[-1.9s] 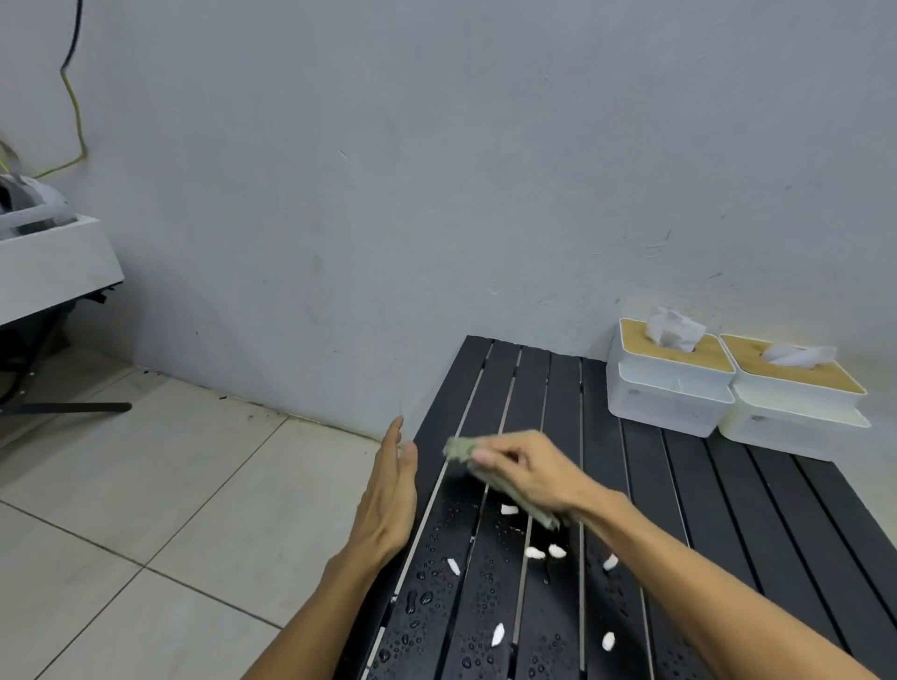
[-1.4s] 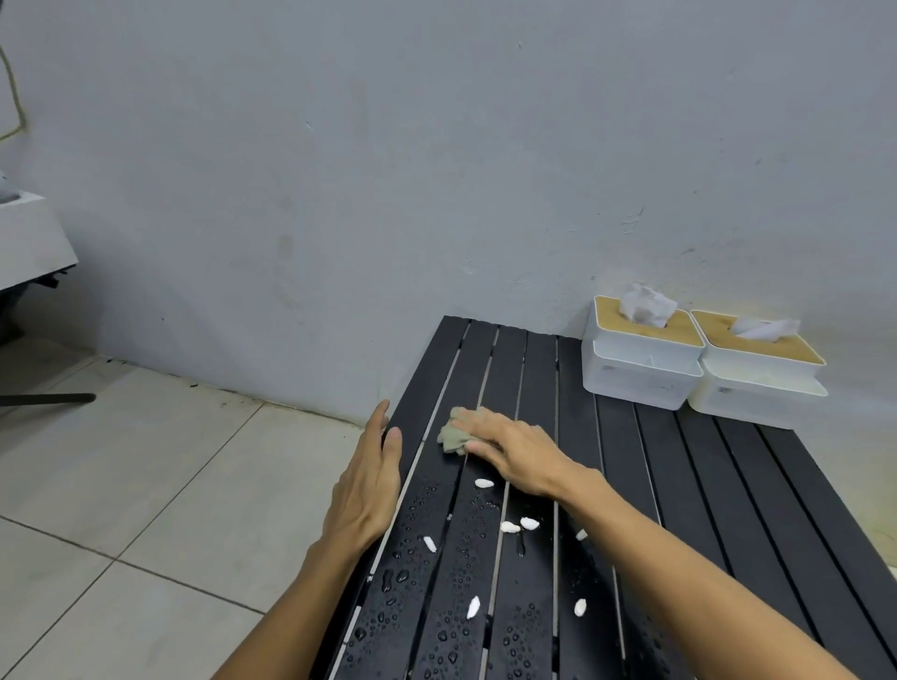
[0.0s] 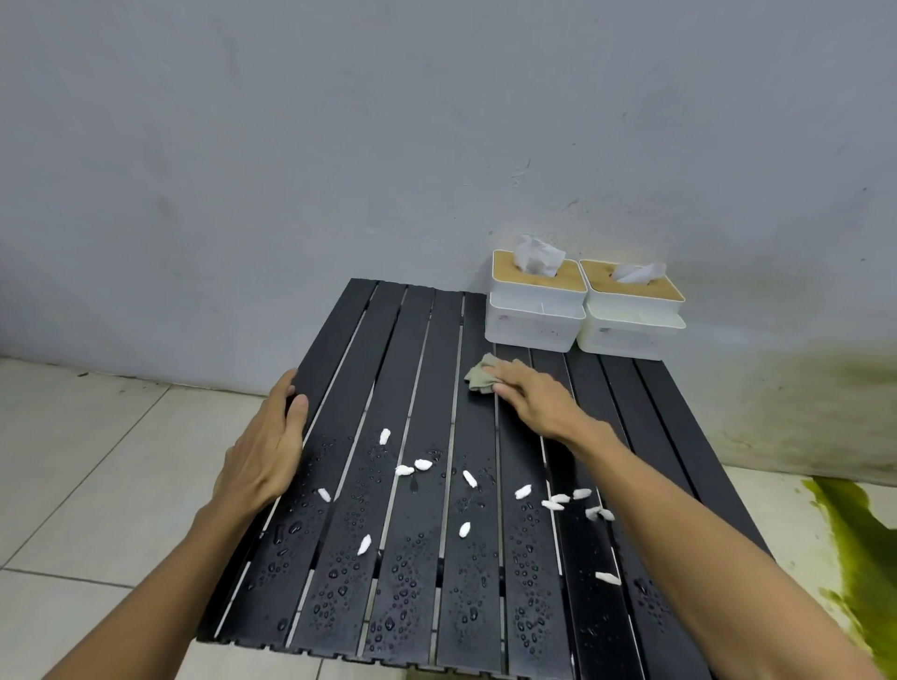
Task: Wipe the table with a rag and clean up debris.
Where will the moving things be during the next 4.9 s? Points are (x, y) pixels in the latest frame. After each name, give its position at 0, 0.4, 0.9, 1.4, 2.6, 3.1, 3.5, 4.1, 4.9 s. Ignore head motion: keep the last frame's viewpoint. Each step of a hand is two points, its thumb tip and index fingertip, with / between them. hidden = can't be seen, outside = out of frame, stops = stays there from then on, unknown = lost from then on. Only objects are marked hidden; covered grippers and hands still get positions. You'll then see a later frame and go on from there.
gray-green rag: (485, 376) (516, 444) (577, 435) (634, 499) (617, 538) (590, 455) (511, 501) (443, 407) (384, 406)
small white debris pieces: (469, 487) (469, 487) (469, 487) (469, 487) (524, 513) (498, 531) (496, 531) (471, 529) (429, 520)
left hand: (298, 396)/(294, 368) (309, 405)/(305, 379) (314, 465)/(312, 429) (343, 506)/(339, 461) (373, 539)/(359, 484) (371, 540)/(355, 478) (369, 535)/(352, 475) (365, 537)/(347, 473) (353, 537)/(331, 466)
right hand: (497, 388)/(483, 367) (548, 448)/(521, 431) (593, 455)/(574, 435) (650, 481)/(630, 448) (645, 579)/(622, 527) (620, 470)/(606, 432) (547, 518)/(507, 494) (466, 419)/(440, 397) (409, 413)/(380, 395)

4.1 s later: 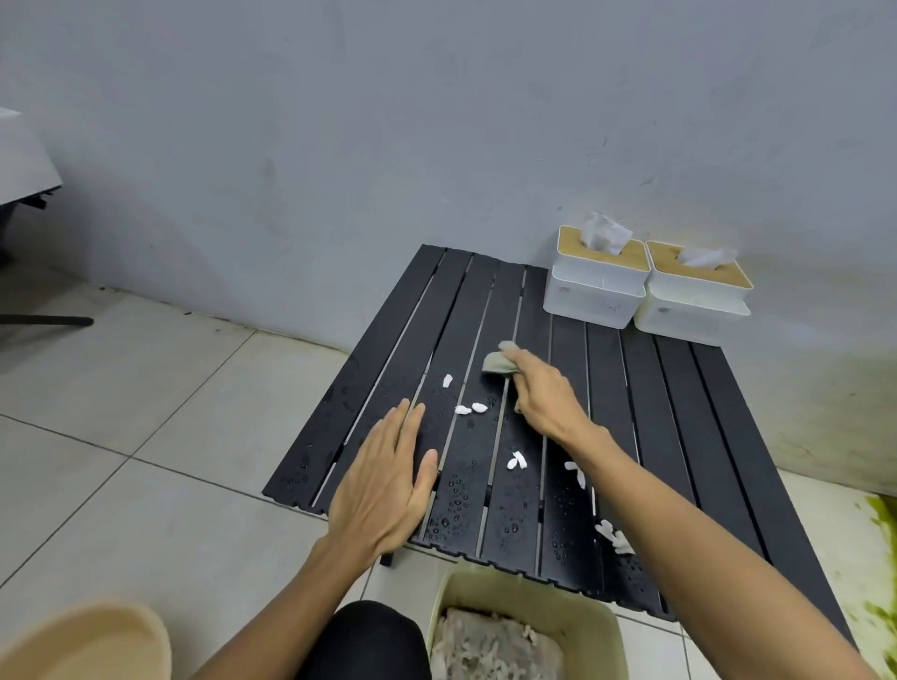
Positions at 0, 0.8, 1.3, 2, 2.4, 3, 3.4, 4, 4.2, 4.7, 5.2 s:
gray-green rag: (500, 362) (448, 356) (482, 385) (375, 389) (413, 318) (322, 408) (316, 422) (343, 454) (361, 470) (386, 450) (416, 440)
small white debris pieces: (519, 460) (485, 444) (547, 516) stops
left hand: (431, 451)/(417, 402) (421, 449)/(406, 394) (413, 452)/(401, 394) (334, 425)/(329, 387) (336, 423)/(335, 389) (291, 395)/(301, 372) (291, 389)/(319, 381) (295, 378)/(330, 392) (320, 401)/(348, 405) (329, 434)/(355, 393) (339, 435)/(367, 390)
right hand: (520, 374)/(499, 353) (470, 364)/(445, 346) (507, 383)/(482, 366) (405, 393)/(372, 378) (435, 324)/(414, 325) (353, 422)/(313, 397) (316, 422)/(323, 398) (336, 492)/(303, 479) (372, 498)/(346, 498) (397, 470)/(374, 459) (445, 442)/(414, 435)

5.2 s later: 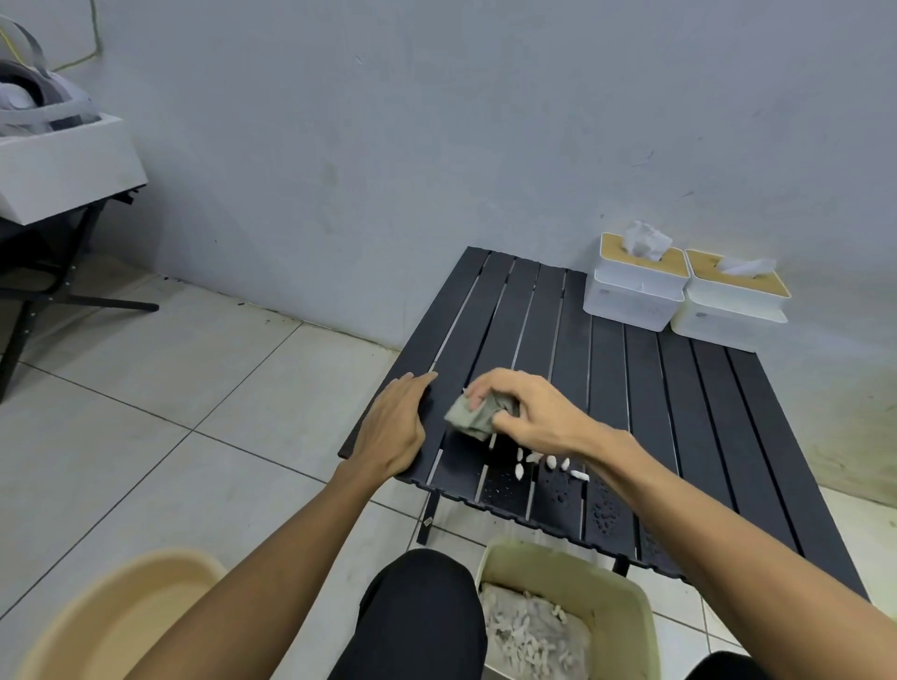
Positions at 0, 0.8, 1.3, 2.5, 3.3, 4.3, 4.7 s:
gray-green rag: (476, 414) (559, 413) (559, 459) (651, 454) (662, 526) (625, 408) (556, 487)
small white debris pieces: (551, 464) (551, 464) (608, 509) (585, 509) (585, 509) (585, 509) (573, 535)
left hand: (402, 409)/(427, 372) (452, 419)/(475, 387) (492, 430)/(504, 408) (498, 439)/(504, 415) (494, 435)/(505, 414) stops
right hand: (502, 417)/(475, 410) (567, 403)/(543, 395) (572, 468)/(546, 449) (665, 457)/(646, 432) (674, 526)/(655, 498) (631, 409)/(625, 395) (563, 503)/(542, 481)

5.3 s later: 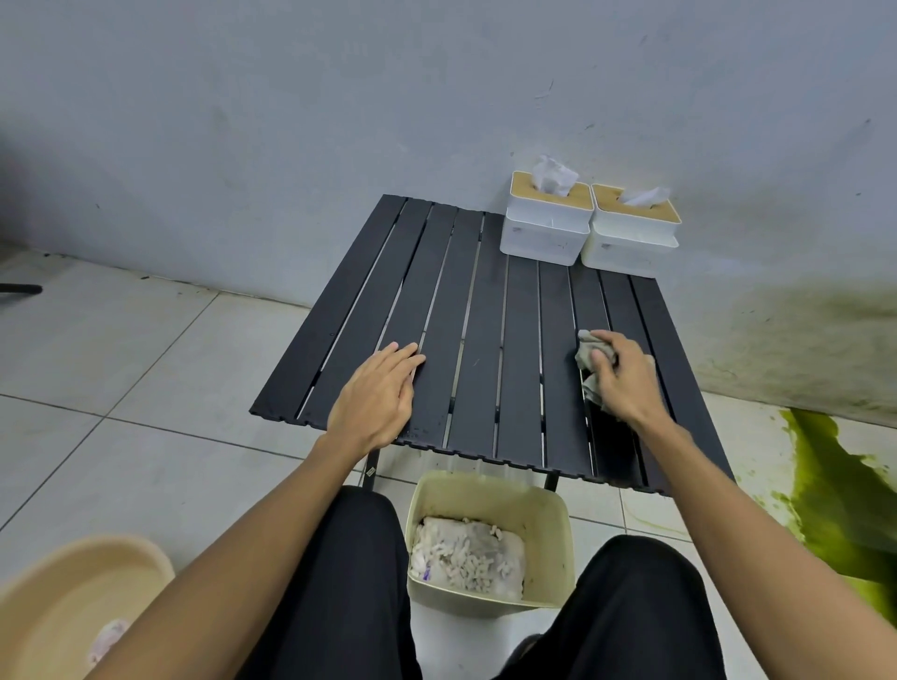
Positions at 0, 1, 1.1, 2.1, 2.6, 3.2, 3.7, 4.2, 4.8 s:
gray-green rag: (593, 359) (467, 375) (448, 420) (502, 330) (386, 429) (406, 315) (305, 326) (288, 399) (415, 415)
left hand: (407, 374)/(420, 354) (407, 374)/(419, 353) (407, 374)/(419, 352) (364, 364)/(377, 346) (325, 371)/(338, 353) (308, 369)/(319, 351) (263, 351)/(274, 324) (267, 350)/(293, 344) (348, 362)/(358, 354)
right hand: (594, 351)/(583, 335) (475, 387)/(468, 369) (456, 433)/(445, 410) (507, 333)/(504, 323) (398, 443)/(382, 428) (415, 310)/(410, 302) (310, 334)/(308, 313) (289, 407)/(275, 379) (431, 434)/(420, 406)

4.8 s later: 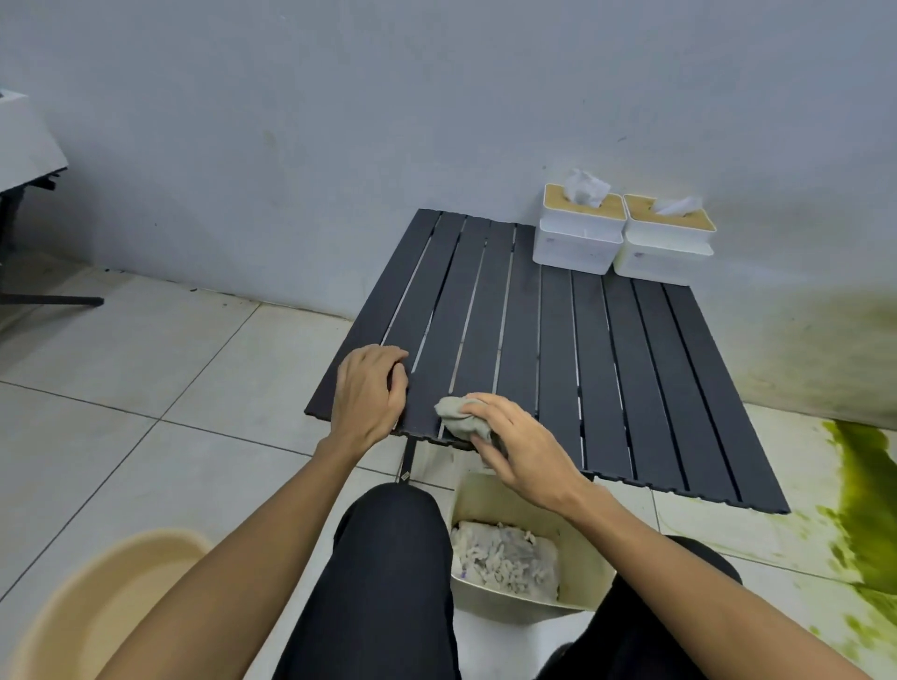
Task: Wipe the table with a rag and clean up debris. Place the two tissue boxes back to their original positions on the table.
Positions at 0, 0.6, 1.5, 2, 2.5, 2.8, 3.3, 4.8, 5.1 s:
gray-green rag: (461, 416) (666, 427) (708, 409) (722, 437) stops
white tissue box with wooden lid: (579, 229) (579, 229) (579, 229) (579, 229) (579, 229) (581, 226) (571, 226) (498, 216) (495, 216)
left hand: (395, 367)/(404, 359) (478, 376)/(483, 360) (554, 386)/(553, 364) (550, 323)/(543, 274) (564, 229)/(546, 178) (571, 244)/(553, 195) (554, 240)/(539, 201) (475, 202)/(461, 188) (481, 192)/(461, 175)
right hand: (475, 435)/(464, 408) (679, 452)/(679, 423) (708, 428)/(720, 394) (624, 336)/(678, 291) (592, 234)/(645, 198) (581, 239)/(626, 204) (580, 238)/(608, 215) (516, 231)/(536, 202) (523, 215)/(554, 196)

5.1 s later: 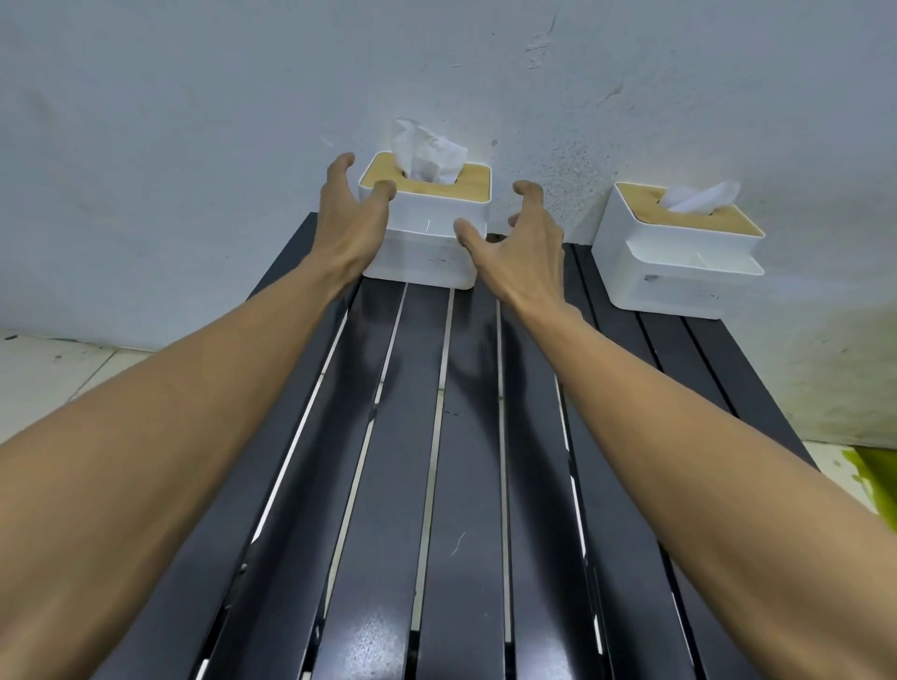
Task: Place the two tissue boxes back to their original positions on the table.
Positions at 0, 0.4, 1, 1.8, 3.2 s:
white tissue box with wooden lid: (678, 250) (678, 250) (675, 253) (622, 217) (588, 240)
left hand: (385, 183)/(352, 154) (503, 103)/(473, 80) (655, 231)/(604, 215) (616, 195)/(606, 193) (566, 214)/(557, 209)
right hand: (462, 222)/(513, 186) (686, 138)/(716, 142) (745, 225)/(760, 249) (670, 193)/(663, 206) (640, 225)/(662, 235)

